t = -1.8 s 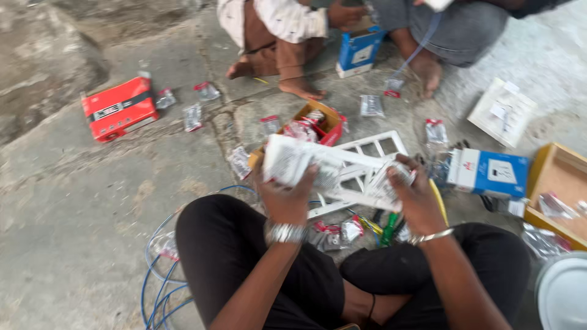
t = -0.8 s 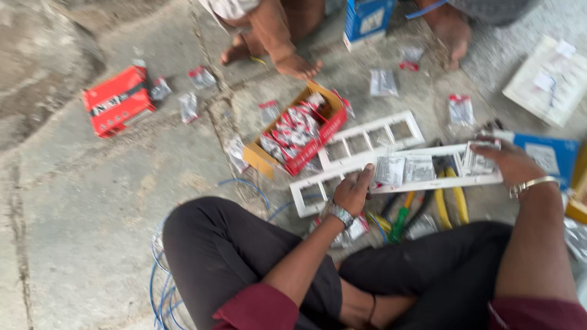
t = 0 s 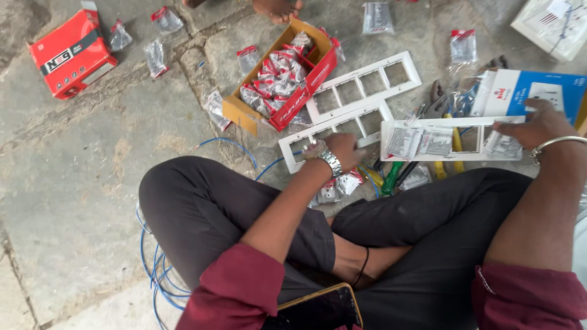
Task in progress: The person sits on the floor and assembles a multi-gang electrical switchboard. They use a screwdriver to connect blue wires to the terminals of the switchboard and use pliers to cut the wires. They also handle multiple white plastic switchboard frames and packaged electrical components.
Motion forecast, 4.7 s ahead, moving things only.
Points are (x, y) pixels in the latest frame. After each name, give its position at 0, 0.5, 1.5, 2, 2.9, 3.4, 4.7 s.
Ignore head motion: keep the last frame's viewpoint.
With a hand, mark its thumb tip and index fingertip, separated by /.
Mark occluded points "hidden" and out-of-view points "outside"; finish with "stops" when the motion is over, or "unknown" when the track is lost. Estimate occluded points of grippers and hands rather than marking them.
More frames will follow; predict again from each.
white multi-gang switchboard frame: (452, 138) (441, 133) stops
electrical module in clear printed packet: (503, 142) (492, 132) stops
small white switch in red-topped packet: (349, 182) (346, 187) (325, 146) (332, 174) (316, 153) (319, 151) (335, 166)
left hand: (363, 152)/(351, 151) (315, 184)/(309, 166) (341, 160)/(331, 121) (325, 188)/(326, 161) (323, 169)/(305, 142) (323, 169)/(308, 140) (326, 175)/(332, 152)
right hand: (495, 130)/(530, 104) (351, 186)/(348, 172) (355, 157)/(349, 143) (366, 212)/(375, 213) (399, 190)/(415, 178) (395, 183)/(424, 170) (382, 214)/(377, 208)

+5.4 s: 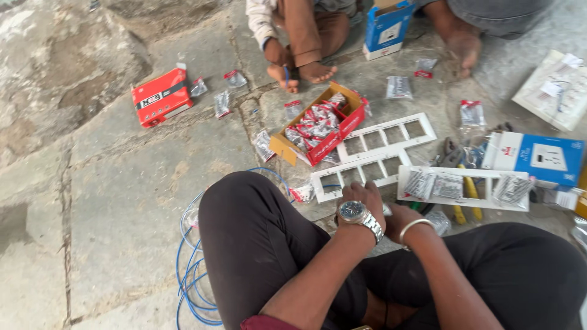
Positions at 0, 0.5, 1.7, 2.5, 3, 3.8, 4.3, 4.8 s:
white multi-gang switchboard frame: (361, 174) (361, 174) (363, 170) (379, 157) (365, 148) (354, 178) stops
white socket module with clear wrapper: (419, 184) (419, 184) (419, 184) (419, 184) (419, 184) (419, 184) (424, 187) (385, 181)
small white switch in red-topped packet: (385, 211) (364, 200) (353, 215) stops
left hand: (373, 211)/(362, 189) (361, 217)/(350, 197) (329, 187)/(324, 166) (338, 187)/(340, 136) (322, 141)/(316, 137) (328, 185)/(301, 162) (353, 187)/(342, 169) (395, 198)/(385, 169)
right hand: (381, 224)/(383, 217) (364, 209)/(369, 202) (419, 179)/(425, 168) (430, 160)/(446, 153) (435, 158)/(442, 149) (459, 188)/(473, 172) (433, 174)/(442, 164) (414, 171)/(411, 171)

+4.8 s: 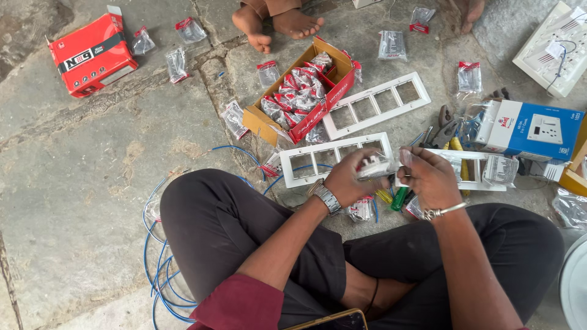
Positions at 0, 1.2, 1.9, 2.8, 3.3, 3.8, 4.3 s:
white multi-gang switchboard frame: (454, 171) (454, 171) (454, 171) (465, 172) (416, 126) (396, 120) (393, 156)
white socket module with clear wrapper: (374, 167) (375, 157) (372, 149) (407, 195) (425, 219) (439, 188) (404, 176)
electrical module in clear printed packet: (450, 171) (450, 171) (450, 171) (462, 164) (396, 198) (385, 199) (385, 199)
electrical module in clear printed packet: (500, 170) (500, 170) (500, 170) (515, 176) (466, 142) (432, 212) (432, 212)
left hand: (387, 186)/(373, 151) (364, 156)/(369, 155) (356, 145)/(355, 150) (414, 172)/(396, 168) (360, 122)/(360, 122) (344, 132)/(342, 125) (355, 155)/(369, 143)
right hand: (407, 153)/(402, 152) (401, 159)/(407, 147) (401, 157)/(395, 151) (445, 171)/(465, 179) (401, 201)/(417, 185) (433, 168)/(430, 172) (411, 174)/(408, 155)

